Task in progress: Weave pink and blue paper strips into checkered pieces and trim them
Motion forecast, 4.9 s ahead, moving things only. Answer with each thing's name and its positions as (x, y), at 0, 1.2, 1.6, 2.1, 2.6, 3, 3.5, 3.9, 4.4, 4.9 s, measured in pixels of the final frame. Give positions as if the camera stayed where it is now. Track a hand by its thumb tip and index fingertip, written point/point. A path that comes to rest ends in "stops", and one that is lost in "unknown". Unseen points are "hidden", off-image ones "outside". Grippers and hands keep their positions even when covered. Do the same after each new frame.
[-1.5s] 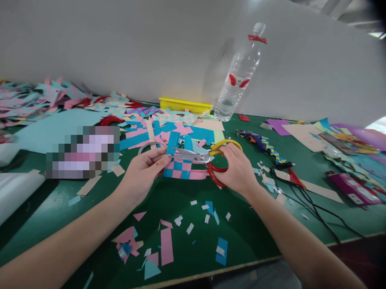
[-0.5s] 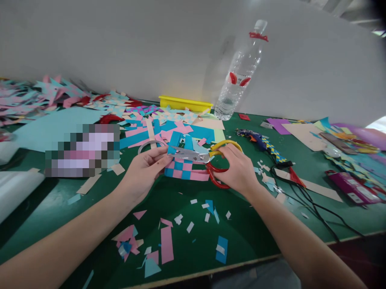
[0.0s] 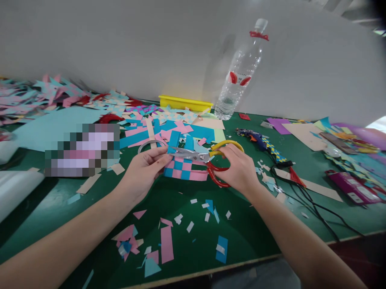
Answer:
right hand: (213, 165)/(216, 151) (212, 164)/(214, 153) (208, 169)/(214, 151) (210, 170)/(213, 153) (210, 171)/(211, 154) (210, 172)/(211, 154) (209, 172)/(211, 156) (207, 173)/(211, 157) (207, 172)/(210, 155) (208, 175)/(210, 155)

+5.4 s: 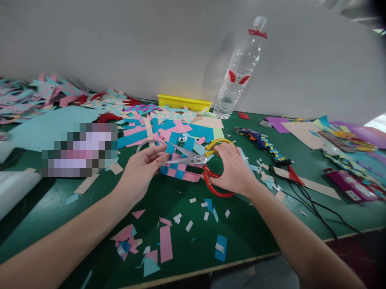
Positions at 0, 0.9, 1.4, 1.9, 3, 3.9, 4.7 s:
scissors with red and yellow handles: (206, 160) (207, 157) (206, 158) (203, 162) (210, 152) (204, 162) (203, 164)
left hand: (171, 153)/(167, 146) (170, 155)/(165, 141) (172, 157)/(168, 150) (177, 162)/(172, 154) (174, 157)/(169, 152) (175, 162)/(169, 155) (176, 166)/(170, 158)

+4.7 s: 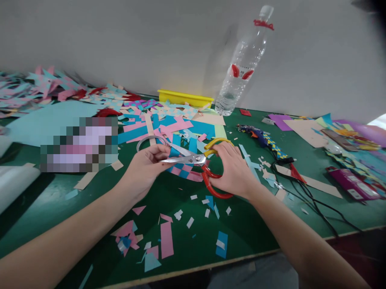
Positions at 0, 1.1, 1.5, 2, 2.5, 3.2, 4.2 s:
scissors with red and yellow handles: (204, 161) (205, 159) (211, 150) (205, 158) (204, 160) (204, 160) (221, 140)
right hand: (208, 173)/(209, 151) (209, 170)/(209, 154) (208, 167)/(214, 148) (209, 170)/(211, 150) (208, 172)/(208, 152) (209, 172)/(208, 155) (214, 156)/(223, 147)

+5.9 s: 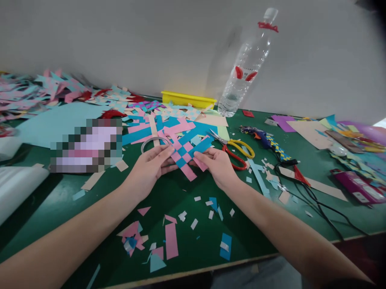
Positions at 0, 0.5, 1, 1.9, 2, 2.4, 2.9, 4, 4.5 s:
pink and blue woven paper piece: (183, 153) (183, 153) (182, 167) (184, 169) (185, 169) (187, 171) (187, 169) stops
left hand: (175, 148)/(178, 148) (180, 160)/(178, 150) (176, 163)/(177, 147) (182, 176)/(185, 161) (183, 177)/(186, 161) (186, 179)/(186, 159) (186, 175)/(187, 154) (181, 168)/(184, 161) (181, 167)/(184, 160)
right hand: (195, 154)/(194, 155) (202, 153)/(199, 157) (194, 177)/(194, 166) (193, 183)/(194, 176) (193, 182)/(193, 174) (196, 182)/(188, 171) (197, 180)/(190, 173) (200, 180)/(204, 175) (195, 170)/(186, 159)

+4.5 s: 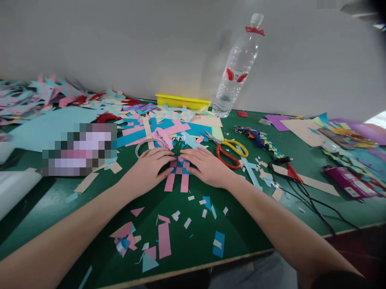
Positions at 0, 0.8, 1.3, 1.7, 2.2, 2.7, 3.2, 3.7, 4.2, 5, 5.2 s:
thin white tape roll: (150, 146) (150, 146) (150, 146) (150, 146) (150, 146) (150, 146) (150, 147) (150, 147) (159, 145) (160, 142) (160, 142)
left hand: (173, 167)/(177, 160) (173, 168)/(176, 158) (172, 168)/(173, 157) (169, 163)/(172, 157) (171, 163)/(171, 159) (169, 159)/(173, 151) (158, 157)/(155, 154) (156, 155)/(154, 158) (167, 155)/(166, 151) (167, 158)/(173, 146) (166, 159)/(173, 147)
right hand: (187, 169)/(179, 159) (186, 174)/(178, 159) (185, 178)/(175, 163) (183, 182)/(173, 167) (182, 182)/(175, 166) (183, 180)/(175, 166) (184, 176)/(179, 154) (184, 182)/(177, 157) (182, 181)/(172, 160) stops

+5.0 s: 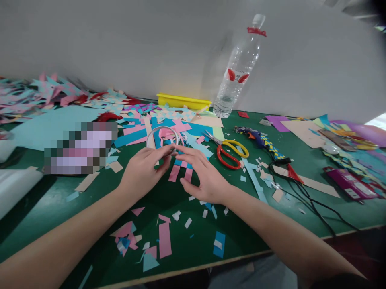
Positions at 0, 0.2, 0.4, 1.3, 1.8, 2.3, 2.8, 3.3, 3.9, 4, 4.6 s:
thin white tape roll: (162, 141) (162, 142) (162, 142) (172, 148) (174, 151) (175, 156) (149, 137) (153, 138) (152, 142) stops
left hand: (168, 158)/(175, 146) (168, 159)/(174, 147) (168, 158)/(174, 147) (177, 167)/(183, 158) (177, 169)/(184, 166) (180, 171)/(180, 176) (158, 148)/(161, 145) (161, 155)/(168, 145) (174, 172)/(178, 166) (175, 174)/(177, 168) (175, 174)/(177, 171)
right hand: (183, 181)/(173, 160) (183, 181)/(175, 160) (185, 176)/(178, 158) (189, 164)/(187, 164) (187, 166)/(188, 171) (188, 169)/(186, 175) (193, 168)/(188, 169) (189, 167)/(188, 147) (190, 169)/(180, 150) (190, 166)/(182, 148) (188, 170)/(181, 150)

